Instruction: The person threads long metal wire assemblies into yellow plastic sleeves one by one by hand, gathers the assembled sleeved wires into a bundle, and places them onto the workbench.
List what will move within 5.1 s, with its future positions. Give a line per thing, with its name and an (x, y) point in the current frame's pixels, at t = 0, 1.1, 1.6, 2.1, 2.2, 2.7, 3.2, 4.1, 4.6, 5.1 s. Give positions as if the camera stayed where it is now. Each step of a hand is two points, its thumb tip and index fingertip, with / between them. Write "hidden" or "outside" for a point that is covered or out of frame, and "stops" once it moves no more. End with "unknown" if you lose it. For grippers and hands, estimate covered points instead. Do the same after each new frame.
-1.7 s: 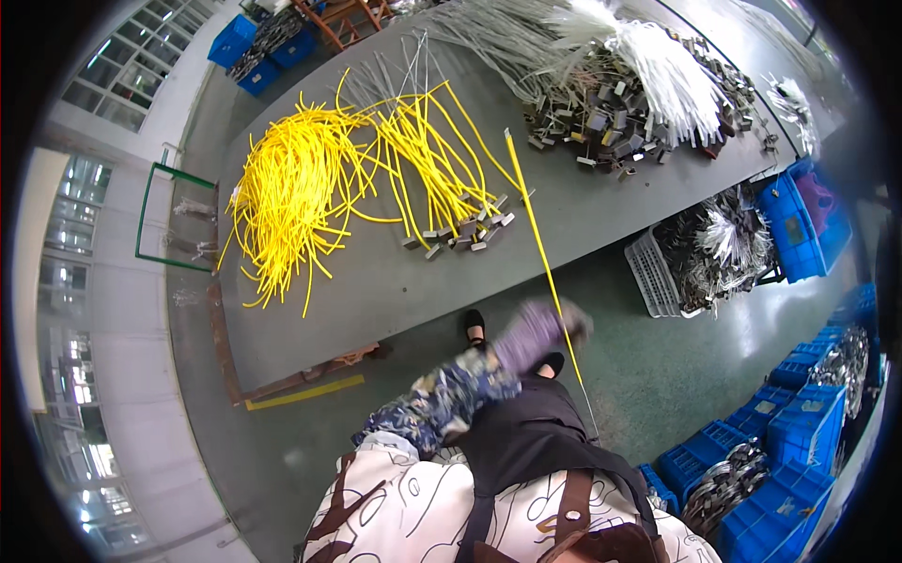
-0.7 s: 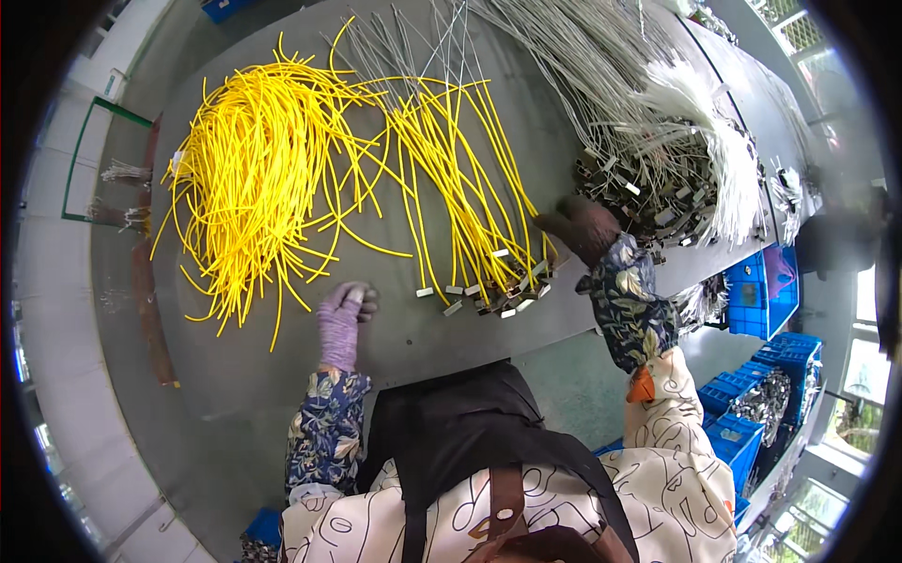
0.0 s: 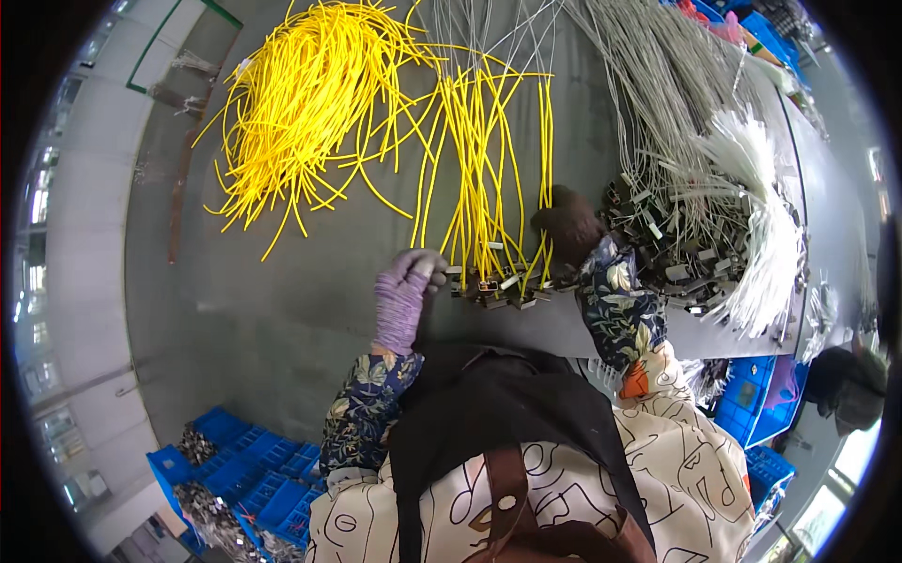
bundle of yellow-sleeved wires: (476, 162) (465, 157) (479, 154) (475, 154) (476, 154) (479, 154) (484, 157) (487, 155) (487, 159) (502, 152)
left hand: (427, 257)/(433, 255) (530, 261)/(523, 247) (501, 256)/(493, 249) (513, 255)/(508, 243) (501, 239)/(497, 227) (492, 248)/(477, 222) (477, 249)/(467, 227) (484, 236)/(474, 234) (472, 231)/(457, 225) (500, 245)/(492, 229)
right hand: (540, 220)/(543, 210) (513, 200)/(512, 197) (509, 222)/(503, 209) (507, 218)/(497, 213) (505, 228)/(497, 220) (502, 217)/(491, 217) (504, 220)/(488, 215) (507, 214)/(495, 213) (494, 233)/(482, 221) (505, 218)/(496, 218)

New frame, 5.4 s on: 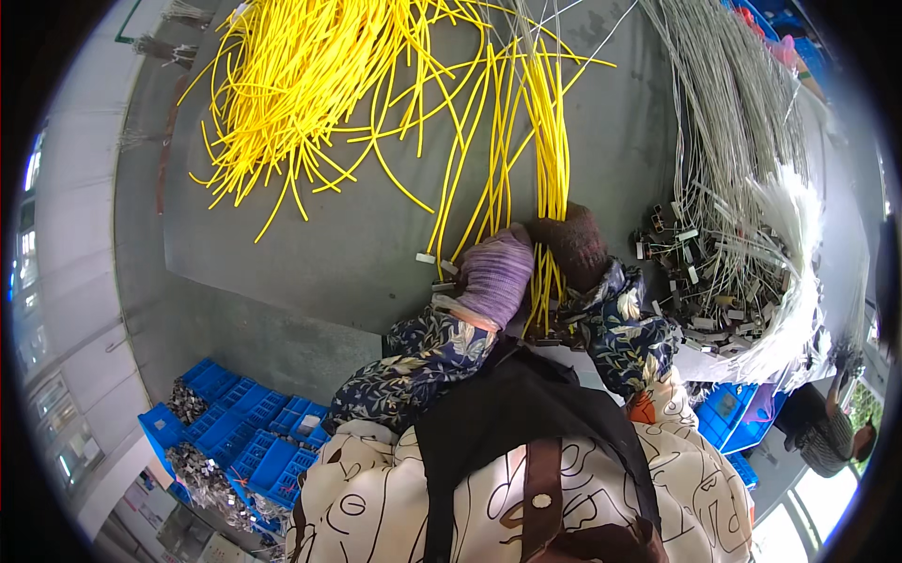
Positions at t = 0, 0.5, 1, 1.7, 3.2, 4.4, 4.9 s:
bundle of yellow-sleeved wires: (544, 152) (546, 152) (545, 153) (549, 142) (614, 164) outside (739, 551)
left hand: (506, 256)/(506, 239) (519, 261)/(508, 228) (537, 264)/(521, 229) (517, 217)/(504, 206) (603, 287)/(587, 265) unknown
right hand: (536, 227)/(537, 227) (533, 225)/(533, 214) (536, 224)/(536, 212) (542, 207)/(536, 196) (614, 215)/(595, 201) (729, 511)/(856, 352) (640, 357)/(633, 343)

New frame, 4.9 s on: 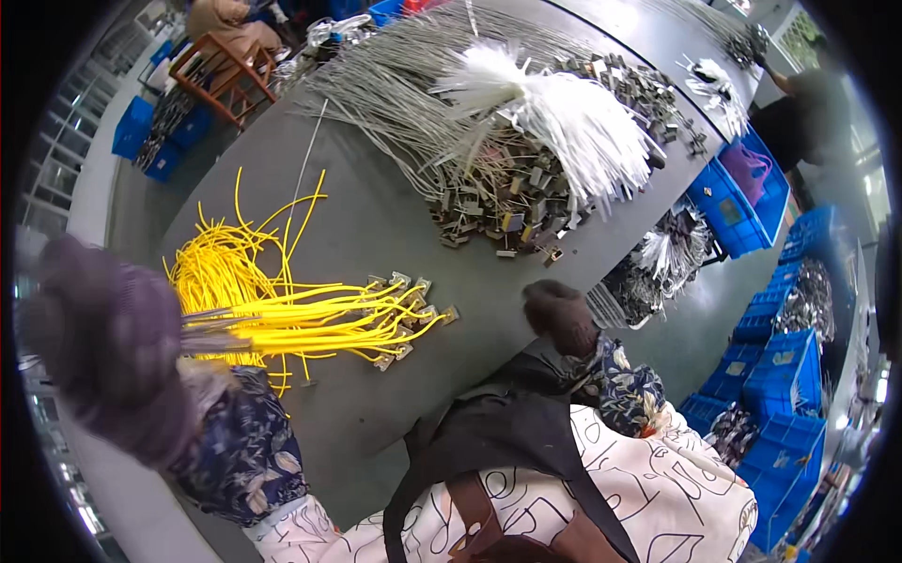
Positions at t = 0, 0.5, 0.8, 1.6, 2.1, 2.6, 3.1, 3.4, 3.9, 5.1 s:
bundle of yellow-sleeved wires: (275, 325) (259, 328) (212, 371) (177, 342) (141, 360) (169, 296) (271, 356) (255, 420) (192, 412) (268, 313)
white tie strip: hidden (523, 250) (341, 252) hidden (126, 367) (71, 307) (83, 315) (95, 323) (158, 355) outside
left hand: (48, 290)/(92, 274) (66, 385)/(67, 243) (78, 301)/(155, 217) (87, 302)/(124, 206) (47, 312)/(130, 260) (83, 232)/(161, 190) (117, 185)/(135, 161) (53, 355)/(76, 335) (109, 324)/(77, 253) (119, 383)/(99, 301)
right hand: (528, 294)/(524, 292) (515, 326)/(515, 323) (364, 195)/(350, 181) outside/(123, 531) (104, 164)/(106, 164) (81, 210)/(73, 216) (98, 206)/(90, 180) (104, 268)/(74, 233) (95, 266)/(34, 254) (90, 431)/(71, 437)

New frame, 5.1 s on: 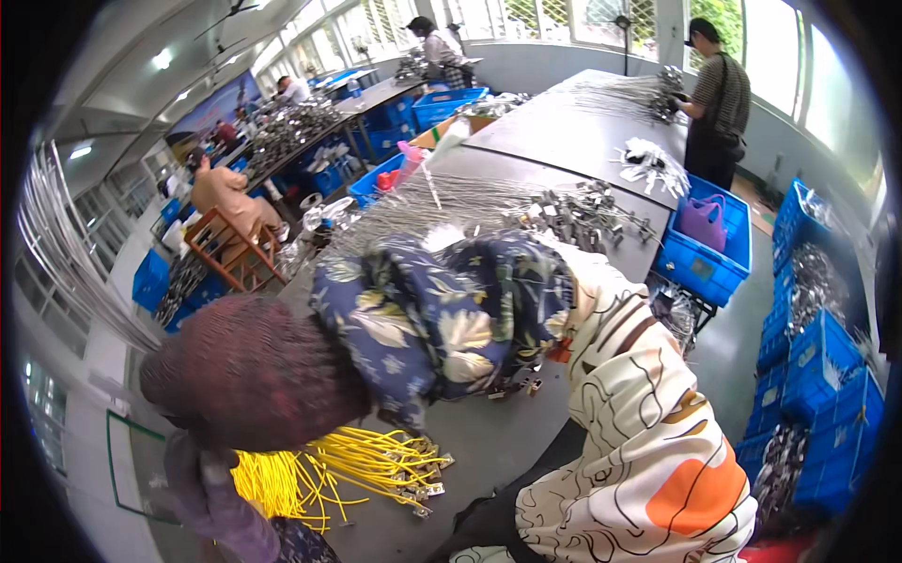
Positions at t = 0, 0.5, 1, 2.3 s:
bundle of yellow-sleeved wires: (303, 439) (258, 445) (256, 448) outside
white tie strip: (430, 186) (355, 260) (264, 371) hidden
left hand: (202, 468)/(183, 422) (212, 425)/(189, 382) (215, 383)/(186, 358) unknown
right hand: (183, 482)/(167, 480) (203, 388)/(184, 392) (226, 356)/(184, 354) (398, 474)/(403, 474)

